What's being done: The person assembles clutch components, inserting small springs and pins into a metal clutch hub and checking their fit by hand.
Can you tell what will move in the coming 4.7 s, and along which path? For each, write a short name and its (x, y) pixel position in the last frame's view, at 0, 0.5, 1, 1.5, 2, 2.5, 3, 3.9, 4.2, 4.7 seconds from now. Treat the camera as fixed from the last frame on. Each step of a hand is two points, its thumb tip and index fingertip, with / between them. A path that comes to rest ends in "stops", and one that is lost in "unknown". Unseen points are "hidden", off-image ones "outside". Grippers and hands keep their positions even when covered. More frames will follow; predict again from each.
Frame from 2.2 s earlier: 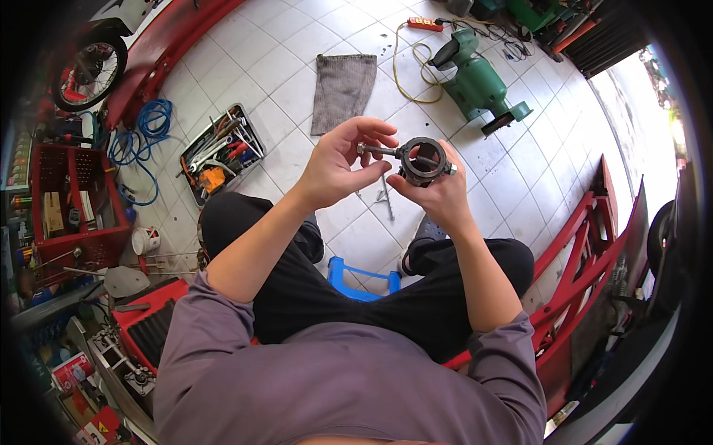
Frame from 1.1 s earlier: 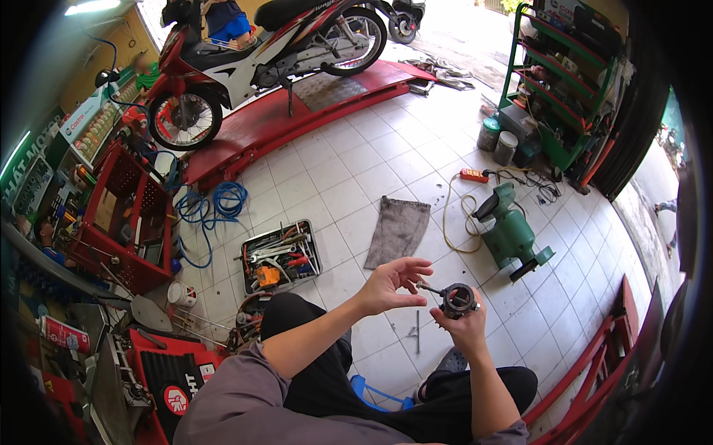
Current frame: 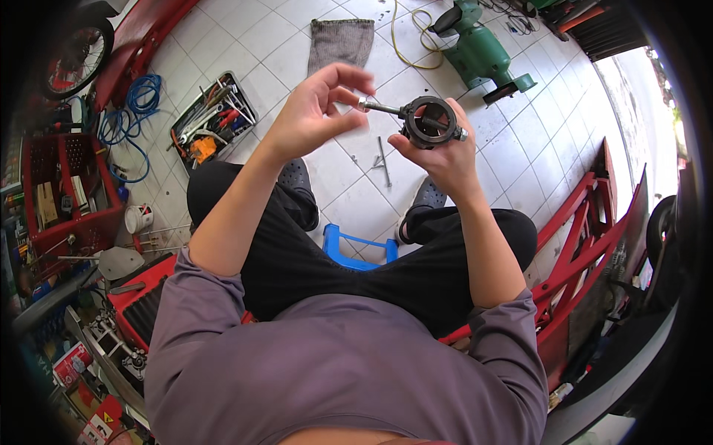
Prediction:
left hand: (366, 95)/(373, 95) (370, 112)/(375, 97) (370, 116)/(373, 82) (368, 104)/(370, 107) (368, 98)/(381, 89) (363, 108)/(372, 98) (377, 119)/(379, 75) (354, 108)/(369, 79) (372, 127)/(378, 87) (368, 128)/(374, 86)

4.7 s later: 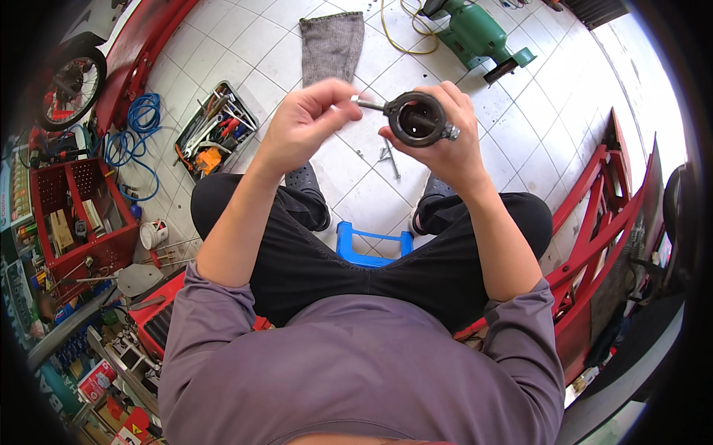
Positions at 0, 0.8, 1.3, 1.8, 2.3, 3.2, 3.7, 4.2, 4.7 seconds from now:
left hand: (354, 125)/(356, 81) (356, 108)/(361, 82) (351, 129)/(355, 77) (354, 114)/(365, 95) (345, 96)/(356, 87) (354, 131)/(364, 100) (364, 98)/(367, 84) (361, 115)/(368, 96) (351, 95)/(362, 105)

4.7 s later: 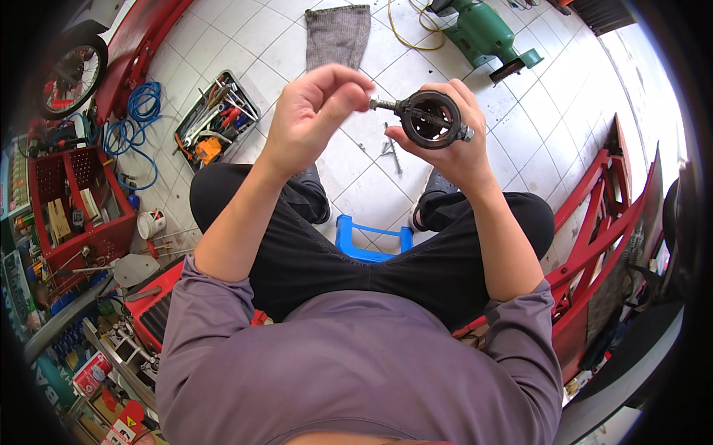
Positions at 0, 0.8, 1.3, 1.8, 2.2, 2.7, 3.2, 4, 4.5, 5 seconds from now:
black cylindrical metal clutch tool: (430, 119) (419, 115) (389, 105) (397, 111) (395, 107) (392, 116) (390, 110) (427, 99) (424, 104) (405, 116)
long silver hex bolt: (399, 108) (404, 109) (378, 105) (384, 113) (382, 108) (383, 117) (379, 112) (405, 104) (410, 106) (402, 117)
left hand: (364, 86)/(373, 97) (398, 155)/(399, 81) (398, 140)/(391, 76) (405, 150)/(400, 85) (408, 145)/(398, 81) (402, 146)/(394, 88) (403, 143)/(391, 82) (380, 101)/(387, 107) (394, 112)/(395, 109) (411, 145)/(406, 88)
right hand: (393, 132)/(420, 105) (381, 152)/(394, 116) (453, 103)/(439, 114) (440, 95)/(434, 126) (439, 103)/(436, 105) (436, 96)/(432, 120) (421, 107)/(411, 119) (449, 93)/(441, 104) (444, 94)/(444, 113) (442, 90)/(440, 125)

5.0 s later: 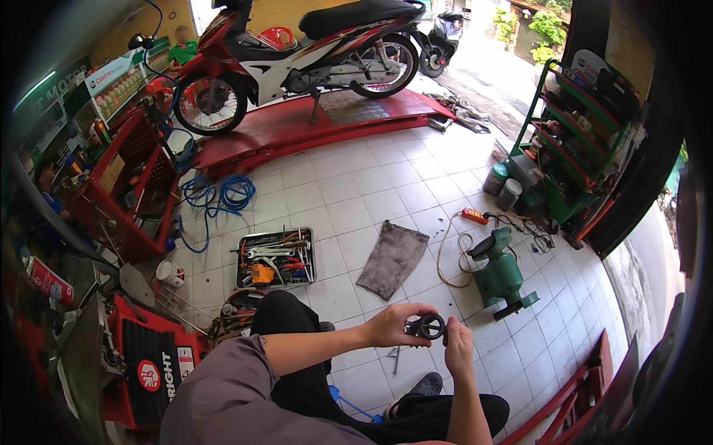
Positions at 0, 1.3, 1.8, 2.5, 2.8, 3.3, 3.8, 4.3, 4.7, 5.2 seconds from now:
black cylindrical metal clutch tool: (429, 327) (425, 326) (425, 323) (423, 322) (422, 322) (430, 334) (448, 331) stops
long silver hex bolt: (427, 327) (421, 324) (421, 322) (419, 320) (419, 320) (425, 333) (441, 329) stops
left hand: (426, 344)/(436, 311) (418, 341)/(433, 309) (421, 339)/(433, 309) (416, 338)/(430, 305) (415, 338)/(429, 304) (420, 354)/(434, 309) (415, 317)/(424, 303) (414, 319)/(418, 314) (410, 327)/(424, 307) (416, 323)/(429, 297)
right hand: (454, 317)/(446, 338) (447, 325)/(443, 331) (448, 328)/(446, 327) (448, 328)/(447, 327) (438, 339)/(448, 316) (405, 348)/(426, 317) (419, 337)/(444, 318) stops

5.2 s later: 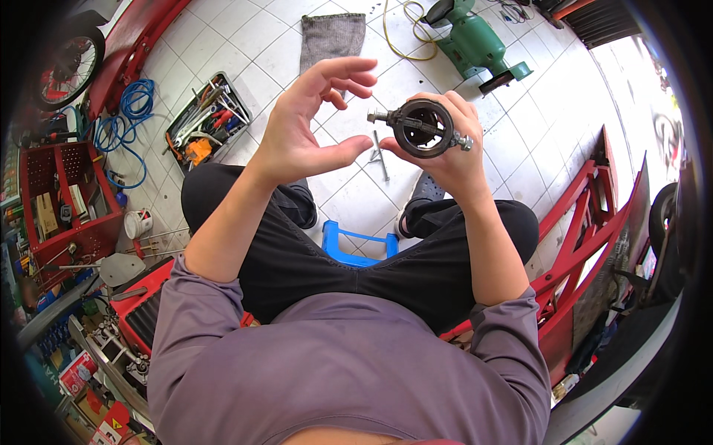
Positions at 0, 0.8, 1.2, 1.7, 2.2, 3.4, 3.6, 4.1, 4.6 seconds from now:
black cylindrical metal clutch tool: (422, 128) (417, 130) (388, 131) (382, 119) (380, 118) (425, 114) (415, 118) (410, 116) (412, 106)
long silver hex bolt: (414, 127) (411, 130) (386, 133) (378, 120) (378, 119) (421, 113) (415, 117) (410, 116) (412, 95)
left hand: (366, 128)/(373, 77) (391, 171)/(387, 82) (393, 166)/(393, 99) (390, 154)/(384, 90) (388, 151)/(383, 88) (366, 116)/(366, 88) (366, 131)/(367, 96) (366, 105)/(365, 110) (385, 130)/(380, 80)
right hand: (384, 149)/(412, 109) (377, 161)/(400, 125) (386, 179)/(404, 115) (425, 119)/(424, 128) (428, 122)/(426, 115) (386, 146)/(406, 102) (383, 148)/(404, 104) (380, 152)/(402, 107) (381, 141)/(392, 121)

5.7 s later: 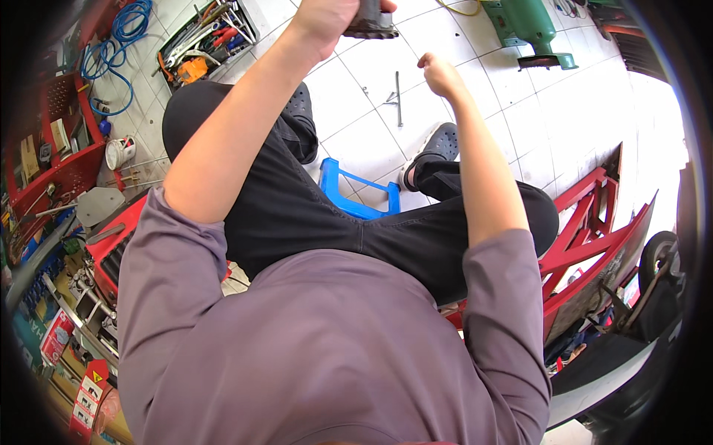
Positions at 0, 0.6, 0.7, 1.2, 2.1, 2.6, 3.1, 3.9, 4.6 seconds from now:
black cylindrical metal clutch tool: (370, 19) outside outside outside (435, 41) (441, 49) (438, 49) (431, 39) (421, 20)
long silver hex bolt: hidden outside outside outside (433, 39) (441, 45) (437, 47) (431, 37) (417, 21)
short steel pin bolt: (391, 100) (395, 101) (396, 101) (450, 13) (452, 54) (454, 56) stops
left hand: outside (428, 7)/outside (426, 10)/outside (426, 16)/outside (438, 74)/(444, 20) (444, 70)/(440, 21) (432, 54)/(433, 26) (448, 74)/(433, 15) (450, 58)/(430, 17)
right hand: (424, 64)/(419, 64) (388, 112)/(391, 113) (384, 115)/(386, 115) (451, 42)/(452, 36) (442, 86)/(457, 70) (447, 88)/(463, 78) (451, 84)/(463, 78) (451, 87)/(473, 86) (445, 89)/(466, 90)

